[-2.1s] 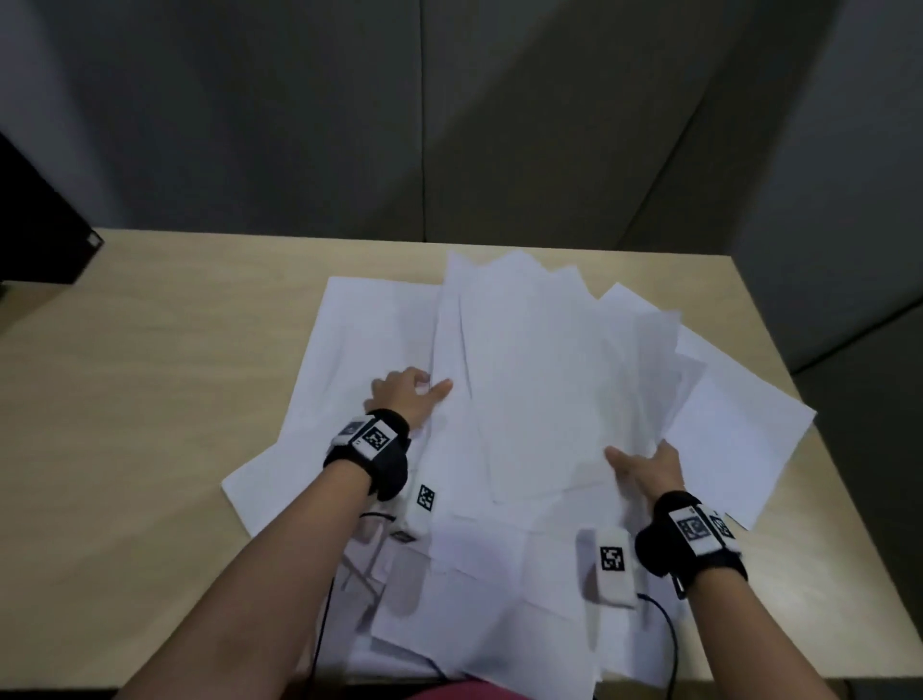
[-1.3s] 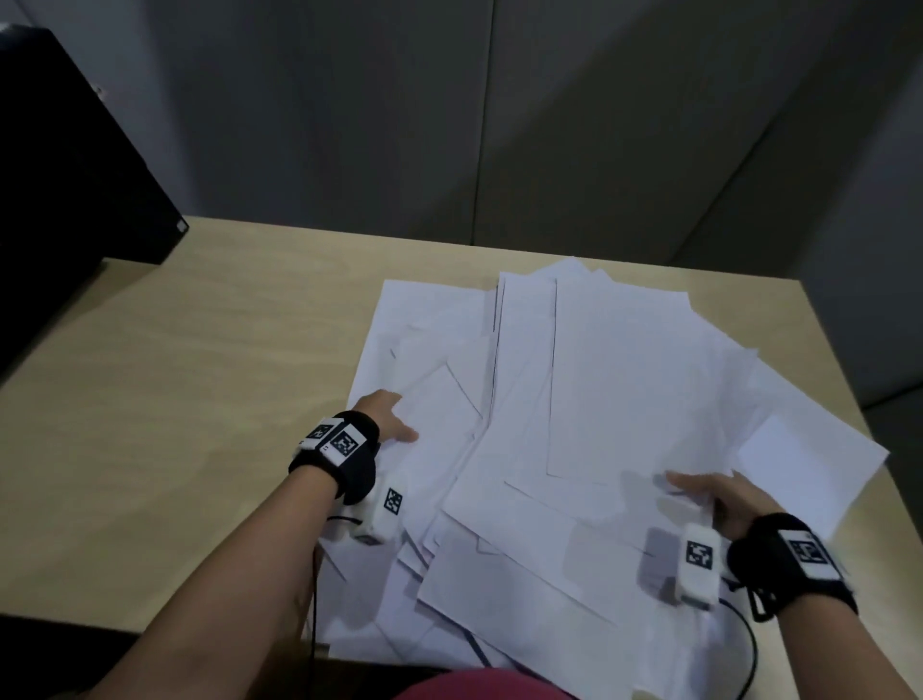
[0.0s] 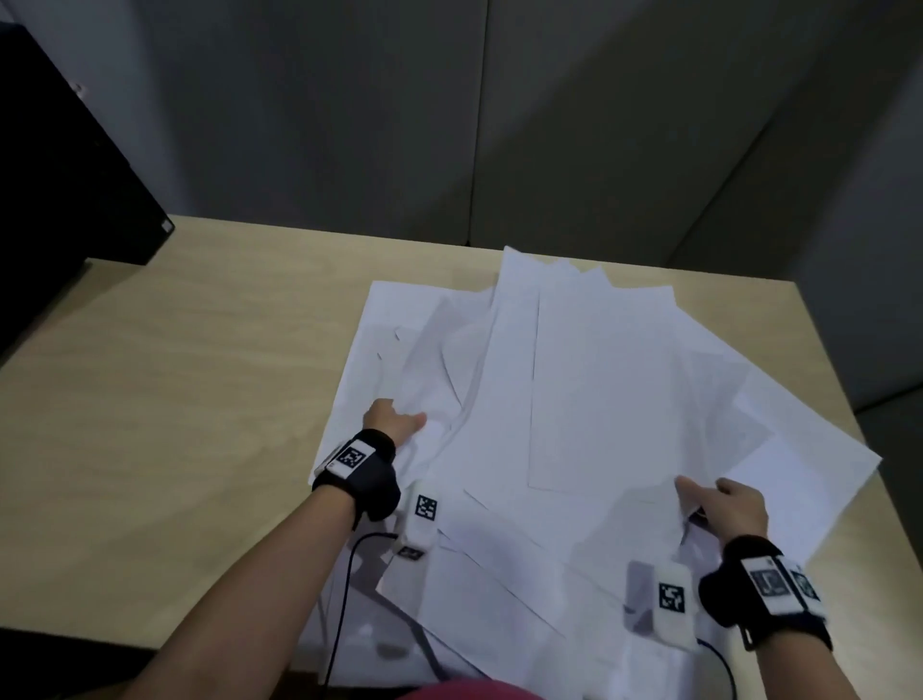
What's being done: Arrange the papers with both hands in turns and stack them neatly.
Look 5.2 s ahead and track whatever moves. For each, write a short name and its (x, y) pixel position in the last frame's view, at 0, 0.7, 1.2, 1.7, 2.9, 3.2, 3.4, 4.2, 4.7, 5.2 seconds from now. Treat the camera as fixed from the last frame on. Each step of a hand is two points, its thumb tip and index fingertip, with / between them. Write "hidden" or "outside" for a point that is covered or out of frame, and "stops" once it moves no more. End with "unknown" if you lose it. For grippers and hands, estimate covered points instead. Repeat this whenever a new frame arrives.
stack of white papers: (562, 462) (569, 464) (572, 460) (563, 471) (586, 486) (587, 471) (582, 466) (587, 473) (594, 469) (613, 461)
left hand: (425, 414)/(396, 409) (469, 384)/(434, 374) (460, 375)/(450, 366) (465, 373)/(452, 366) (476, 460)/(455, 420) (457, 426)/(446, 418) (474, 413)/(468, 421) (425, 427)/(422, 426) (455, 397)/(449, 396) (455, 404)/(447, 400)
right hand: (676, 484)/(700, 506) (696, 445)/(724, 447) (685, 446)/(715, 455) (639, 487)/(664, 485) (648, 507)/(656, 504) (654, 499)/(654, 484) (641, 499)/(639, 488) (656, 481)/(679, 498) (672, 490)/(667, 496) (701, 479)/(717, 497)

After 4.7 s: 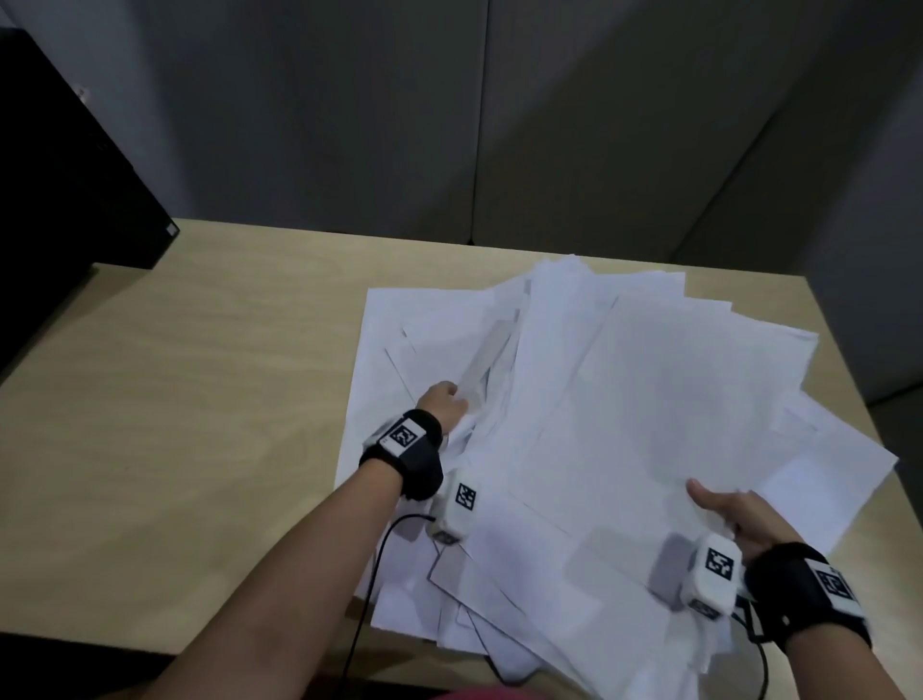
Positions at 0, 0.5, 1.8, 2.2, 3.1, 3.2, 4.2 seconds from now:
stack of white papers: (606, 469) (625, 461) (535, 450) (542, 440) (544, 456) (538, 451) (536, 440)
left hand: (464, 398)/(458, 397) (465, 405)/(456, 401) (453, 403)/(421, 396) (459, 400)/(444, 385) (461, 426)/(441, 415) (457, 423)/(436, 412) (453, 423)/(447, 417)
right hand: (686, 489)/(681, 496) (715, 479)/(732, 496) (640, 545)/(638, 490) (642, 524)/(646, 494) (680, 456)/(688, 448) (691, 440)/(695, 437) (676, 431)/(676, 447)

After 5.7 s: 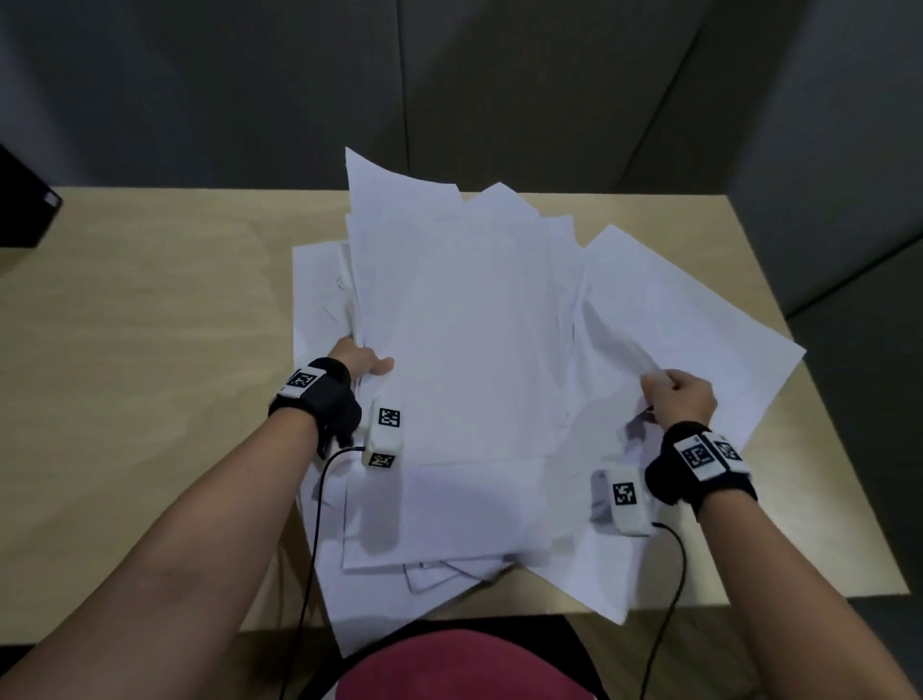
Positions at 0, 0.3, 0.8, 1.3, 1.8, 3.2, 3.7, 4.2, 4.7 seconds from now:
stack of white papers: (464, 382) (473, 389) (496, 399) (499, 379) (490, 388) (531, 417) (531, 405) (515, 398) (528, 396)
left hand: (392, 364)/(366, 354) (402, 370)/(381, 364) (403, 379)/(382, 371) (419, 373)/(424, 348) (410, 369)/(421, 346) (370, 338)/(363, 329) (364, 378)/(349, 380) (391, 278)/(369, 309) (386, 330)/(384, 329)
right hand: (648, 378)/(642, 384) (628, 325)/(632, 341) (614, 334)/(603, 332) (599, 372)/(612, 375) (577, 370)/(613, 363) (618, 400)/(626, 391) (620, 392)/(627, 381) (584, 389)/(587, 373) (594, 393)/(601, 386)

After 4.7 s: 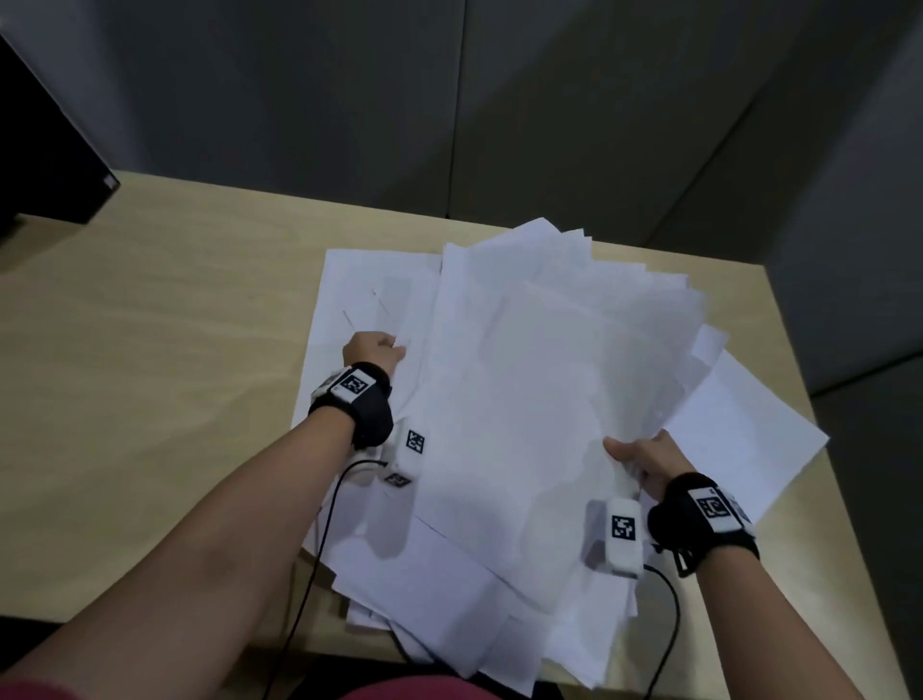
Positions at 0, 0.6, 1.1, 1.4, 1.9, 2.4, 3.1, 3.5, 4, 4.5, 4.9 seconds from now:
stack of white papers: (534, 440) (525, 417) (485, 420) (468, 428) (426, 433) (423, 392) (433, 368) (456, 390) (419, 411) (460, 433) (476, 424)
left hand: (401, 352)/(400, 351) (448, 358)/(429, 338) (426, 314)/(419, 342) (401, 385)/(374, 366) (372, 372)/(339, 365) (348, 356)/(339, 347) (358, 336)/(349, 322) (385, 331)/(378, 330) (328, 359)/(316, 362) (393, 377)/(380, 374) (425, 383)/(419, 366)
right hand: (601, 448)/(610, 441) (596, 427)/(596, 415) (566, 384)/(582, 387) (617, 372)/(616, 390) (632, 450)/(707, 467) (662, 491)/(707, 479) (619, 487)/(611, 466) (562, 476)/(562, 453) (585, 494)/(589, 489) (522, 437)/(528, 434) (523, 441)/(544, 435)

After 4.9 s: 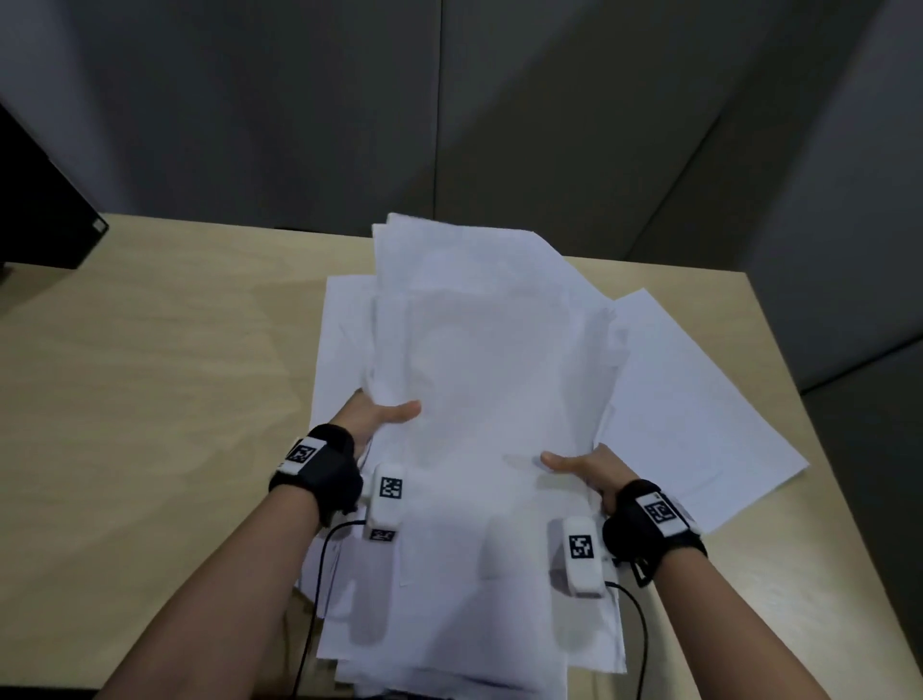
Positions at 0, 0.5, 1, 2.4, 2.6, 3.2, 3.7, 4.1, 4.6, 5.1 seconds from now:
stack of white papers: (483, 447) (600, 428) (591, 441) (598, 446) (609, 457) (584, 444) (546, 446) (461, 394) (499, 417) (530, 445)
white paper sheet with small marks: (343, 339) (391, 352) (393, 365) (375, 245) (421, 199) (545, 425) hidden hidden hidden hidden
plain white paper sheet: (692, 411) (692, 411) (692, 411) (692, 411) (692, 411) (692, 411) (692, 411) (692, 411) (664, 425) hidden
left hand: (431, 410)/(423, 393) (426, 359)/(411, 330) (410, 371)/(357, 348) (304, 272)/(287, 250) (356, 238)/(343, 205) (488, 404)/(446, 366) (464, 425)/(461, 397) (396, 393)/(387, 385) (422, 393)/(417, 381) (460, 408)/(438, 386)
right hand: (532, 461)/(550, 453) (644, 461)/(656, 453) (653, 459)/(666, 467) (695, 493)/(701, 481) (689, 496)/(704, 489) (651, 487)/(664, 489) (625, 452)/(624, 448) (621, 503)/(617, 484) (683, 457)/(686, 444) (650, 428)/(655, 447)

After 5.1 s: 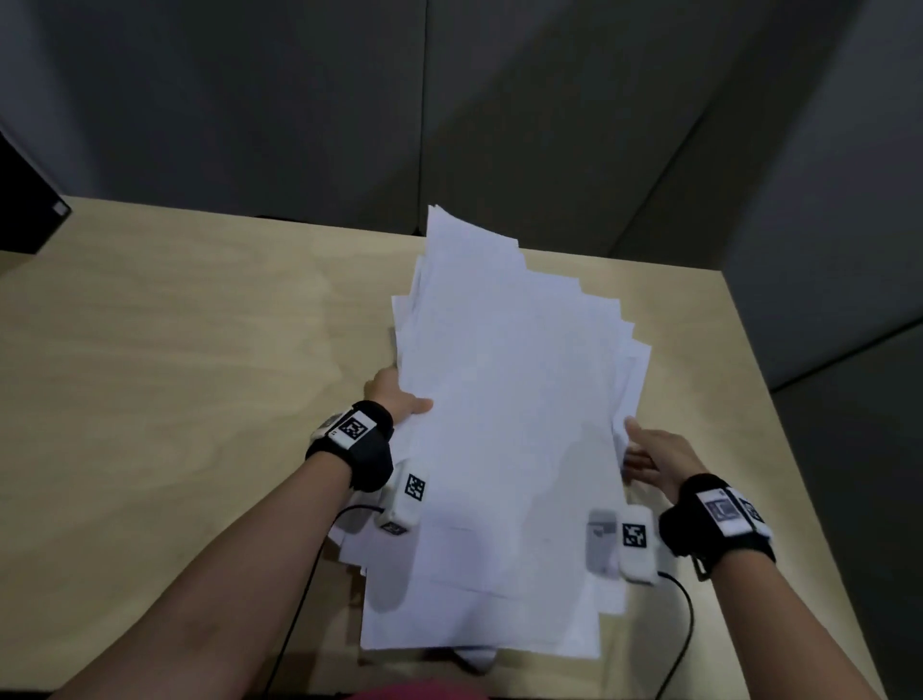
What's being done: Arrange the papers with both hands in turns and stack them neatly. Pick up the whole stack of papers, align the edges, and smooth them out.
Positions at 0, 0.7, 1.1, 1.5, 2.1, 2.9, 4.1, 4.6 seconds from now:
stack of white papers: (505, 440) (509, 420) (552, 101) (502, 268) (481, 254) (490, 191) (494, 250) (481, 293)
left hand: (435, 403)/(413, 381) (438, 401)/(427, 369) (381, 252)/(355, 213) (342, 355)/(340, 282) (344, 322)/(324, 274) (338, 276)/(314, 242) (359, 359)/(347, 288) (352, 374)/(353, 318)
right hand: (623, 425)/(627, 443) (577, 434)/(582, 414) (628, 282)/(673, 281) (588, 420)/(581, 361) (519, 413)/(549, 354) (581, 376)/(608, 314) (552, 375)/(581, 327) (568, 387)/(576, 361)

